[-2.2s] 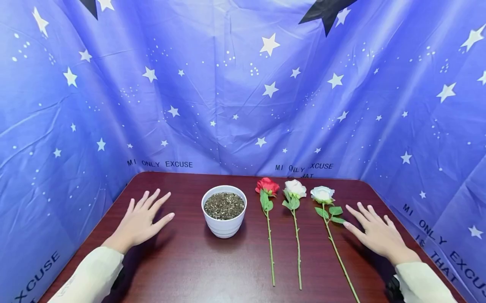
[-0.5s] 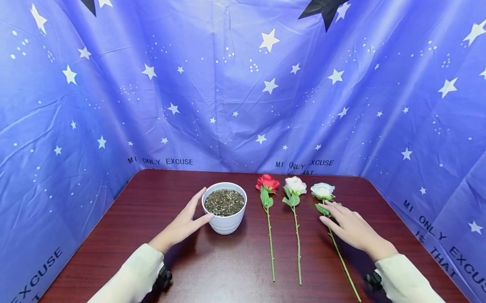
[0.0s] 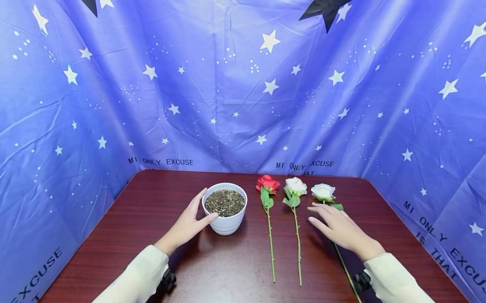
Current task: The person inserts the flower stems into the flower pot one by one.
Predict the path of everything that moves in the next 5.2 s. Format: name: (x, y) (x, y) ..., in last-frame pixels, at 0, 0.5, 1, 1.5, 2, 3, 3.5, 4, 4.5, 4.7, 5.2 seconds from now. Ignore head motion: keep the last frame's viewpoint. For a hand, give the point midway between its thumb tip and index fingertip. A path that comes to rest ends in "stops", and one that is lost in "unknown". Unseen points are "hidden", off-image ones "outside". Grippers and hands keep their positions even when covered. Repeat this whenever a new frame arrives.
red rose with green stem: (268, 212) (268, 212) (268, 212) (268, 212) (268, 213) (267, 207) (270, 187) (268, 164) (259, 147) (254, 141) (238, 135)
right hand: (312, 214) (297, 217) (280, 219) (273, 220) (270, 220) (271, 217) (272, 199) (268, 177) (257, 161) (252, 156) (235, 148)

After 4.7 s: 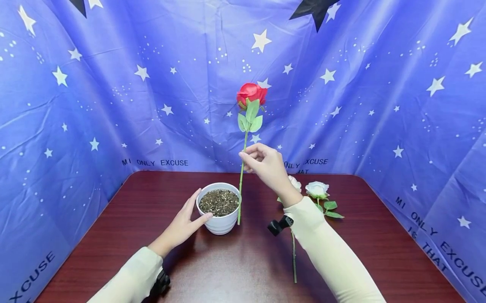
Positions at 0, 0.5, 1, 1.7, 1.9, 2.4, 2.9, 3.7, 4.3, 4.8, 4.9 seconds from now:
red rose with green stem: (246, 141) (231, 134) (221, 140) (211, 146) (209, 148) (211, 152) (210, 153) (205, 159) (209, 158) stops
right hand: (244, 155) (228, 147) (219, 151) (211, 157) (210, 159) (211, 165) (210, 168) (206, 174) (210, 174) stops

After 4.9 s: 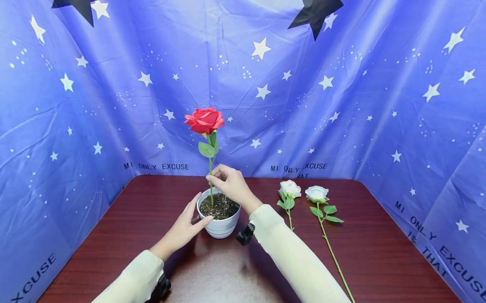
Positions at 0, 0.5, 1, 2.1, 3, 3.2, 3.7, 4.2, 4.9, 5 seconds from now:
right hand: (211, 179) (212, 177) (212, 178) (234, 184) (272, 208) (279, 213) (292, 225) (293, 231) stops

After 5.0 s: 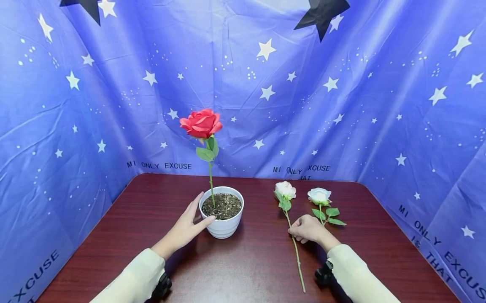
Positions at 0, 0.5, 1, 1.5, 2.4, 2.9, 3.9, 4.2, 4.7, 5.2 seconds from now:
pale pink rose with green stem: (289, 220) (288, 220) (286, 214) (288, 200) (281, 183) (275, 171) (260, 142) (253, 139) (242, 144) (237, 147)
right hand: (295, 235) (295, 234) (292, 226) (292, 214) (282, 198) (275, 186) (257, 157) (250, 154) (239, 155) (234, 158)

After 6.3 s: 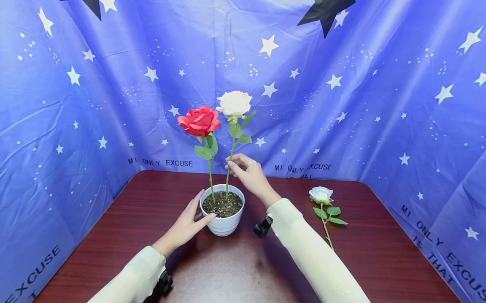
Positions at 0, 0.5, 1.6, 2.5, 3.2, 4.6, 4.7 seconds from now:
right hand: (230, 162) (227, 169) (225, 174) stops

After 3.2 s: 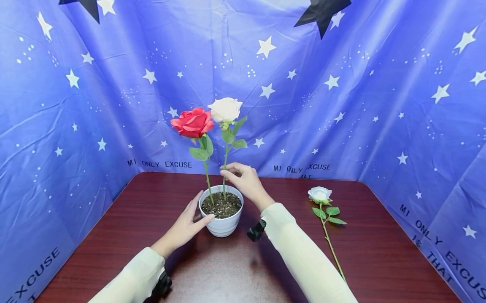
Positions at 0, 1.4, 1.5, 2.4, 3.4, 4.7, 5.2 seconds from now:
right hand: (223, 171) (222, 173) (223, 173) (240, 178) (273, 192) (322, 221) (331, 235)

